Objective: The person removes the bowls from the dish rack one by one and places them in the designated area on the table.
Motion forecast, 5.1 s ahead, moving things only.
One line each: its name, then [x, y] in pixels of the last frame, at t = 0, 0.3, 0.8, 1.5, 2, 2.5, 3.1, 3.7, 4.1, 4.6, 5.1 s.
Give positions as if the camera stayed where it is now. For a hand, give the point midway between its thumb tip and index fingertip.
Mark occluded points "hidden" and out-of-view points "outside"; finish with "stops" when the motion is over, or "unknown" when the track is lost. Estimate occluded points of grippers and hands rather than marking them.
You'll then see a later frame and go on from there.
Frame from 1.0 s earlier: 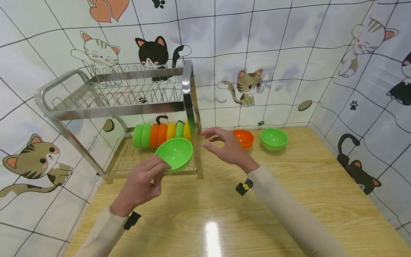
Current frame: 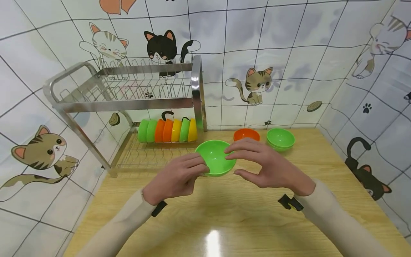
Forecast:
green plastic bowl: [216, 157] [221, 158] [230, 160] [250, 145] [268, 131] [282, 123] [282, 129] [281, 133] stops
left hand: [205, 173] [210, 174] [217, 176] [211, 149] [199, 133] [202, 130] [203, 131] stops
right hand: [232, 167] [239, 175] [244, 180] [259, 165] [272, 147] [286, 136] [287, 139] [287, 145] stops

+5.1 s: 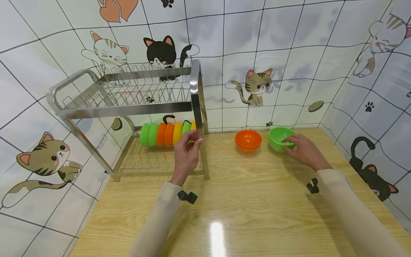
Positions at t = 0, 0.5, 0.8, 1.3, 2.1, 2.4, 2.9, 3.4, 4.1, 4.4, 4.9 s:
left hand: [204, 136] [204, 136] [203, 137] [204, 136] [192, 134] [179, 127] [158, 119] [144, 120] [143, 127] [144, 131] [144, 131]
right hand: [287, 147] [284, 142] [278, 139] [259, 140] [227, 139] [218, 139] [206, 137] stops

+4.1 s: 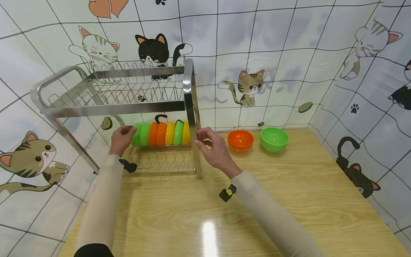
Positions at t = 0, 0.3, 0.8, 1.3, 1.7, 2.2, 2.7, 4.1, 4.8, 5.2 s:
green plastic bowl: [137, 134] [137, 134] [137, 134] [137, 133] [135, 132] [133, 130] [129, 127] [144, 138] [157, 146] [167, 155]
left hand: [134, 126] [135, 130] [135, 131] [135, 129] [132, 128] [128, 126] [122, 123] [136, 138] [148, 150] [160, 159]

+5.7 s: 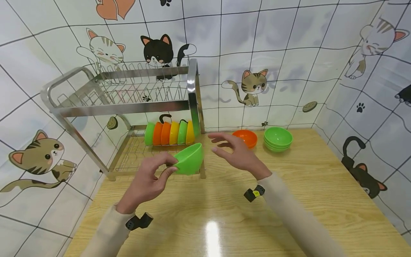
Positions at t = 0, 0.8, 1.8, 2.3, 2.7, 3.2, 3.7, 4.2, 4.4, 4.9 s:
green plastic bowl: [189, 159] [215, 161] [227, 156] [236, 145] [248, 134] [261, 126] [271, 124] [276, 126] [277, 129] [277, 132]
left hand: [181, 169] [208, 179] [221, 176] [218, 160] [196, 139] [197, 130] [200, 134] stops
right hand: [213, 143] [231, 168] [240, 176] [248, 167] [258, 152] [270, 142] [278, 135] [281, 136] [282, 138] [283, 142]

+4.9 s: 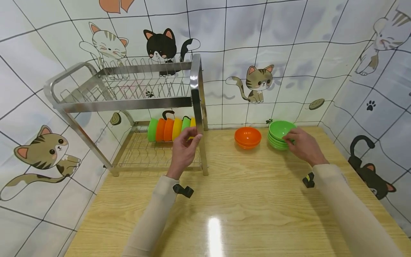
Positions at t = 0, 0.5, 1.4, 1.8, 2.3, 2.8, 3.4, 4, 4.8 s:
left hand: [203, 133] [203, 133] [204, 135] [204, 135] [203, 135] [203, 135] [190, 130] [169, 118] [150, 116]
right hand: [288, 141] [288, 143] [286, 140] [277, 136] [259, 132] [241, 130] [222, 131] [207, 130] [203, 128]

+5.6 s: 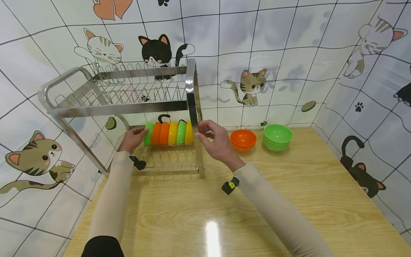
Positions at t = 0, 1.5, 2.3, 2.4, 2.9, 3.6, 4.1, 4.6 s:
green plastic bowl: [148, 133] [145, 131] [143, 125] [143, 125] [144, 126] [154, 133] [163, 141] [174, 152]
left hand: [148, 129] [140, 127] [136, 123] [136, 123] [137, 125] [147, 136] [156, 146] [168, 160]

